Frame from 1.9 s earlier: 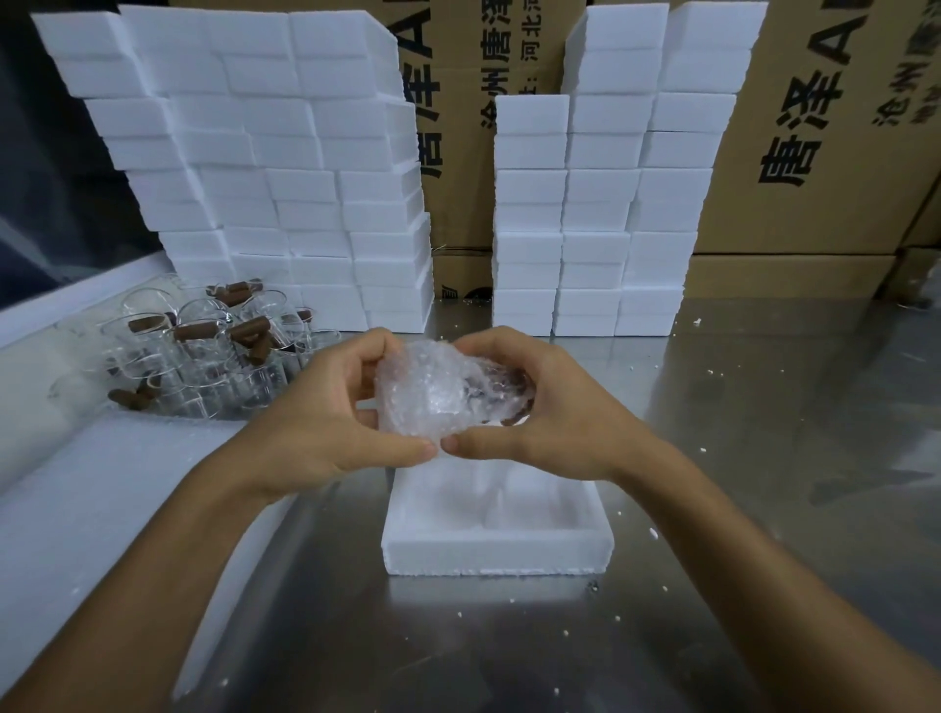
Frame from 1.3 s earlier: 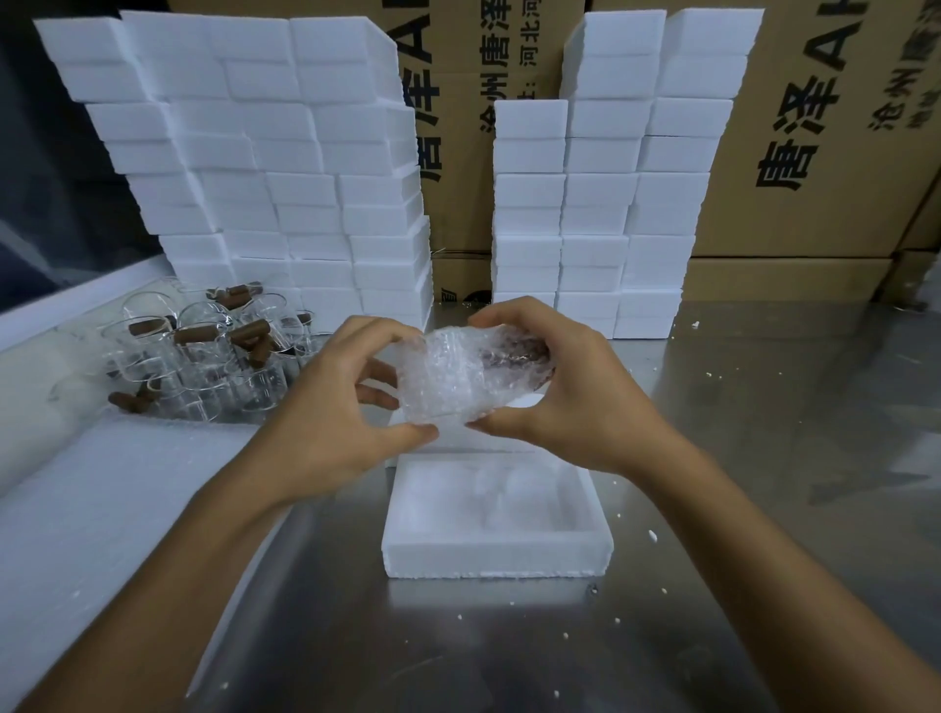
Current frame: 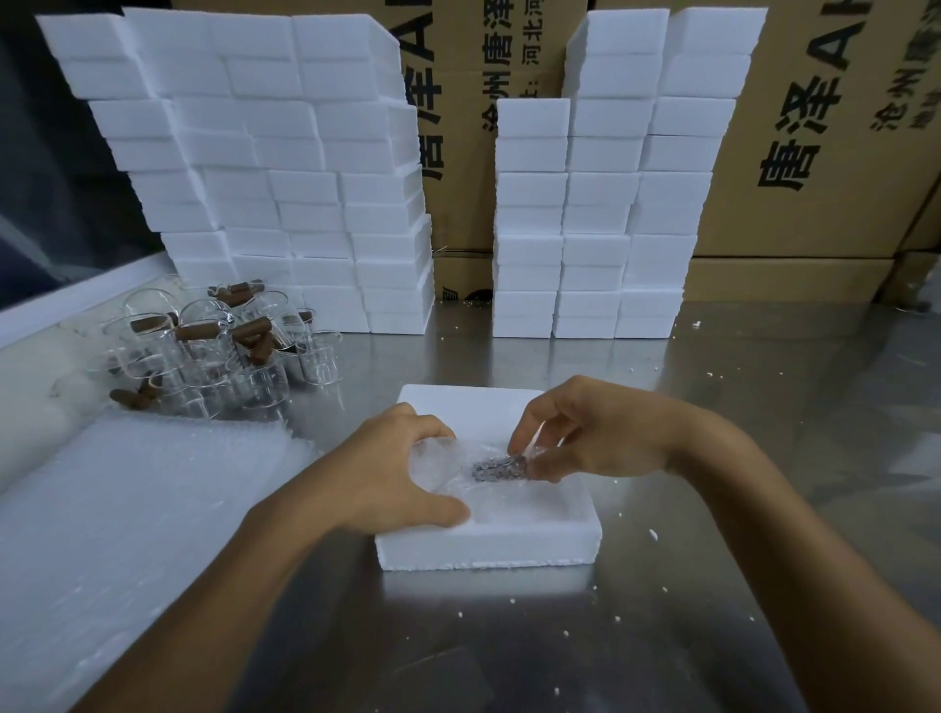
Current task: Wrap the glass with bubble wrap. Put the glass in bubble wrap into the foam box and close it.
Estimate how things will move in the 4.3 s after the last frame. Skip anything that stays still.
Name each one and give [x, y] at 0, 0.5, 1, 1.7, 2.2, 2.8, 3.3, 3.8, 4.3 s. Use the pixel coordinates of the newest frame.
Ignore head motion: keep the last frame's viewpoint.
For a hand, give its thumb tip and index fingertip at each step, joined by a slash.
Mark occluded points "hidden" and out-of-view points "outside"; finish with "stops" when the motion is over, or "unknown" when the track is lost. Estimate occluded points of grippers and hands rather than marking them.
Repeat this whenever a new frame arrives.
bubble-wrapped glass cup with wooden handle: [468, 466] [474, 450] [471, 451] [468, 445] hidden hidden hidden hidden hidden
white foam box base: [490, 522] [504, 499] [500, 497] [497, 498] [497, 498] [501, 511] [488, 502] stops
white foam box lid: [470, 409] [470, 409] [470, 409] [474, 361] [505, 429] [504, 439] [489, 435] stops
left hand: [471, 508]/[462, 432] [500, 479]/[454, 398] [478, 473]/[445, 405] [391, 369]/[394, 363] [403, 381]/[417, 394] [460, 463]/[452, 404] [455, 496]/[427, 399] [434, 477]/[415, 396] [438, 482]/[411, 398]
right hand: [525, 468]/[509, 462] [514, 447]/[514, 445] [521, 448]/[517, 443] [551, 348]/[557, 344] [535, 375]/[542, 393] [532, 387]/[530, 398] [529, 393]/[530, 369] [523, 492]/[538, 397] [526, 500]/[535, 398]

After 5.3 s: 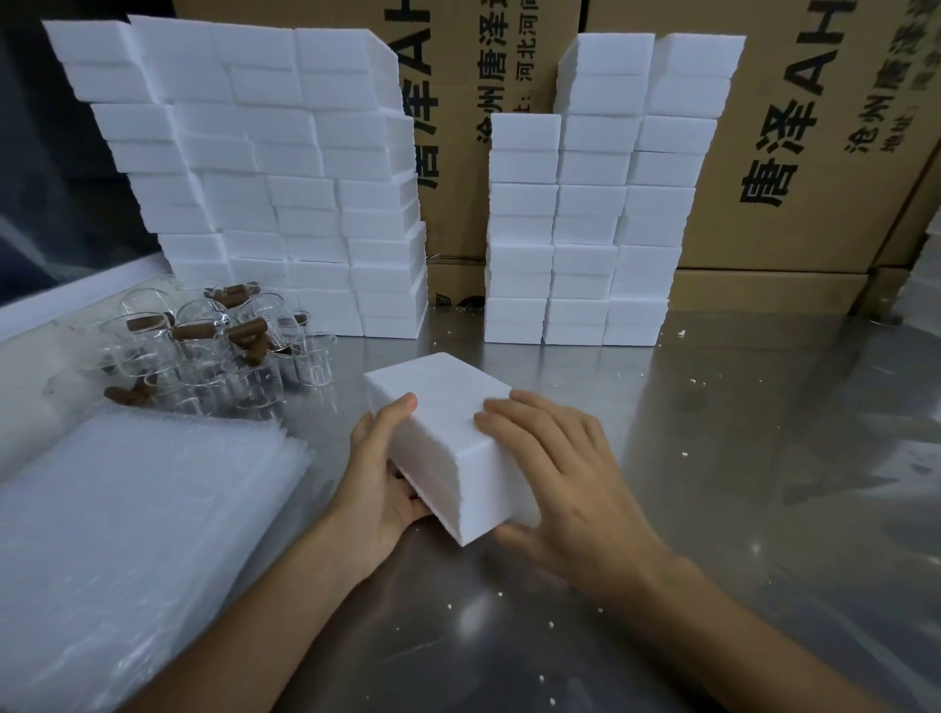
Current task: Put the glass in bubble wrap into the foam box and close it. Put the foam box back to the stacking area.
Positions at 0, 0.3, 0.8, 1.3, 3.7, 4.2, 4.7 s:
white foam box base: [448, 492] [491, 312] hidden hidden [528, 96] stops
white foam box lid: [448, 412] [494, 258] hidden hidden [531, 55] stops
left hand: [422, 402]/[423, 407] [426, 430]/[434, 424] unknown
right hand: [477, 507]/[482, 415] [508, 365]/[529, 262] unknown

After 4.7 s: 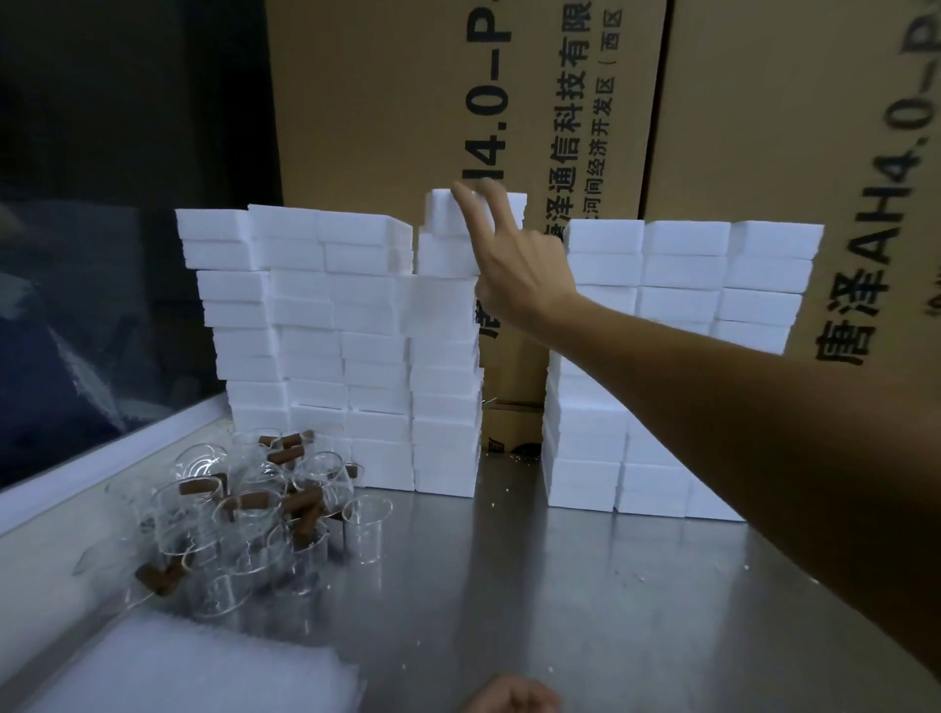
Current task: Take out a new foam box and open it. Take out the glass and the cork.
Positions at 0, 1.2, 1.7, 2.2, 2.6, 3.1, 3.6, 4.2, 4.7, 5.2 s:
glass cup with wooden handle: hidden hidden hidden hidden hidden hidden [366, 577] [573, 594] [604, 592] [572, 605]

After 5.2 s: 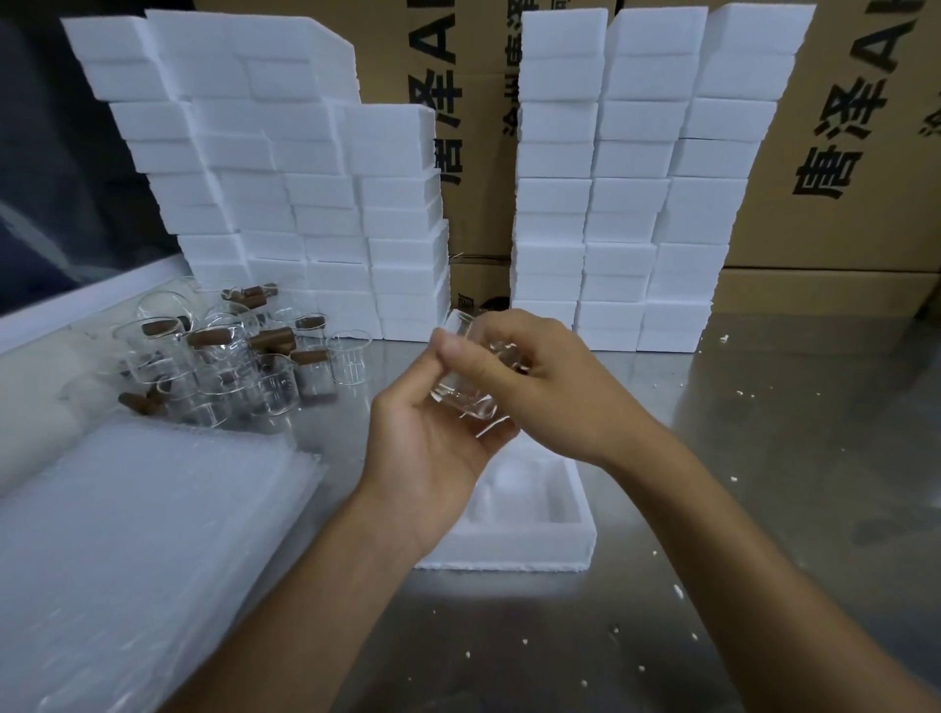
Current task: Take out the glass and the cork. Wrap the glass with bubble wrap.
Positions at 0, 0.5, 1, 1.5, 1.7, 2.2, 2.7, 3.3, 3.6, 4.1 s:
glass cup with wooden handle: [473, 368] [483, 354] [498, 359] [506, 358] [506, 355] [510, 349] [510, 316] [509, 278] [465, 351] [480, 351]
bubble wrap sheet: hidden hidden [123, 562] [137, 545] [234, 486] [366, 447] [413, 406] [421, 355] [443, 329] [490, 300]
left hand: [452, 327]/[511, 333] [428, 323]/[504, 384] [274, 413]/[211, 421] [279, 418]/[248, 412] [355, 370]/[326, 364] [397, 406]/[409, 408] [417, 385]/[413, 385] [372, 399]/[396, 348] [414, 390]/[445, 334] [454, 425]/[493, 294]
right hand: [438, 338]/[459, 379] [459, 411]/[479, 348] [500, 419]/[511, 360] [510, 419]/[514, 354] [508, 418]/[514, 352] [499, 428]/[543, 372] [497, 355]/[528, 357] [532, 235]/[506, 295] [490, 278]/[436, 320] [477, 339]/[447, 335]

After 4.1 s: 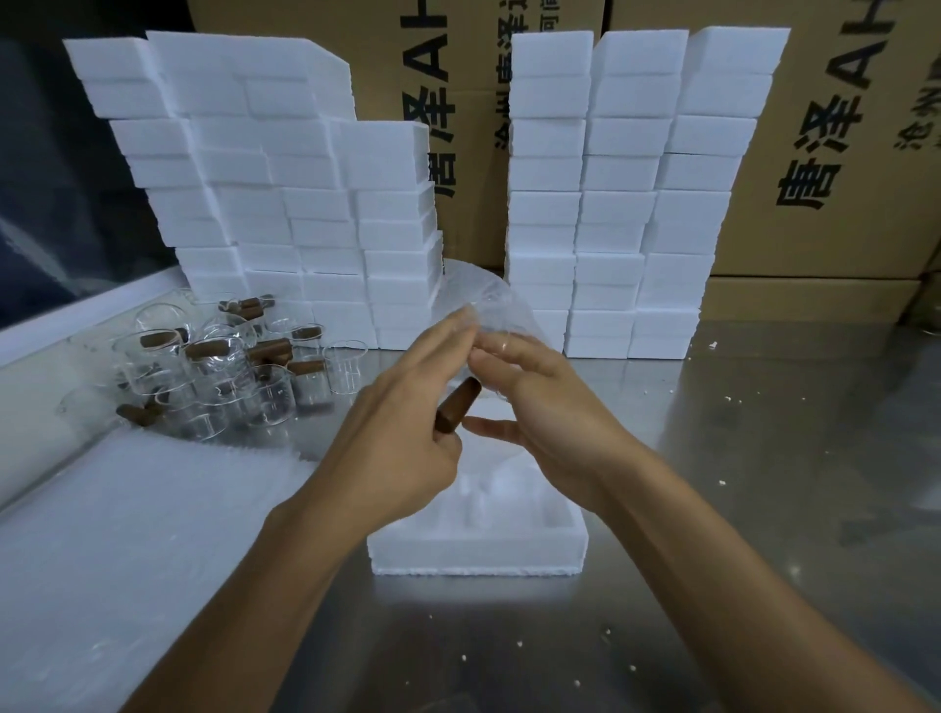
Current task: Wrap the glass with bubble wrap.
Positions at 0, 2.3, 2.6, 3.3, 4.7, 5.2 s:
glass cup with wooden handle: [473, 360] [427, 400] [416, 389] [460, 395] [430, 429] [443, 414]
bubble wrap sheet: [482, 312] [481, 436] [465, 414] [471, 366] [442, 368] [451, 345]
left hand: [449, 433]/[485, 306] [406, 374]/[423, 362] [390, 356]/[406, 349] [451, 366]/[437, 346] [368, 322]/[395, 326] [409, 331]/[425, 342]

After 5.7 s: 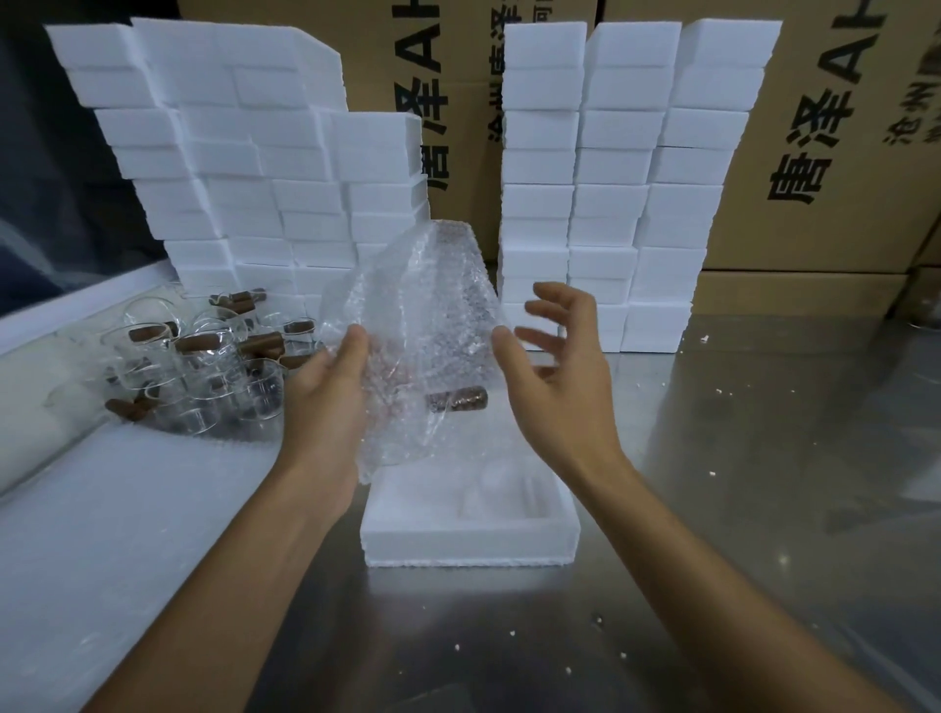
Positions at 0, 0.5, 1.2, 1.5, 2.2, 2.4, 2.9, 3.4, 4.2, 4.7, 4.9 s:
glass cup with wooden handle: [407, 404] [417, 409] [416, 422] [420, 426] [480, 393] [477, 397] [480, 399] [467, 367] [429, 383] [427, 400] [411, 421]
bubble wrap sheet: [419, 345] [408, 354] [411, 375] [417, 377] [471, 352] [474, 367] [474, 384] [467, 355] [428, 376] [427, 397] [411, 416]
left hand: [362, 322]/[392, 339] [366, 305]/[395, 289] [368, 297]/[404, 290] [366, 297]/[404, 286] [478, 376]/[437, 299] [535, 447]/[474, 324] [530, 436]/[488, 444] [498, 379]/[441, 322] [484, 409]/[429, 363] [464, 408]/[422, 396] [441, 384]/[446, 391]
right hand: [497, 329]/[526, 289] [453, 362]/[459, 314] [448, 353]/[435, 397] [449, 370]/[431, 398] [531, 334]/[547, 379] [527, 330]/[529, 378] [521, 317]/[536, 375] [523, 312]/[523, 361] [455, 364]/[474, 418] [389, 410]/[414, 385] [379, 466]/[394, 385]

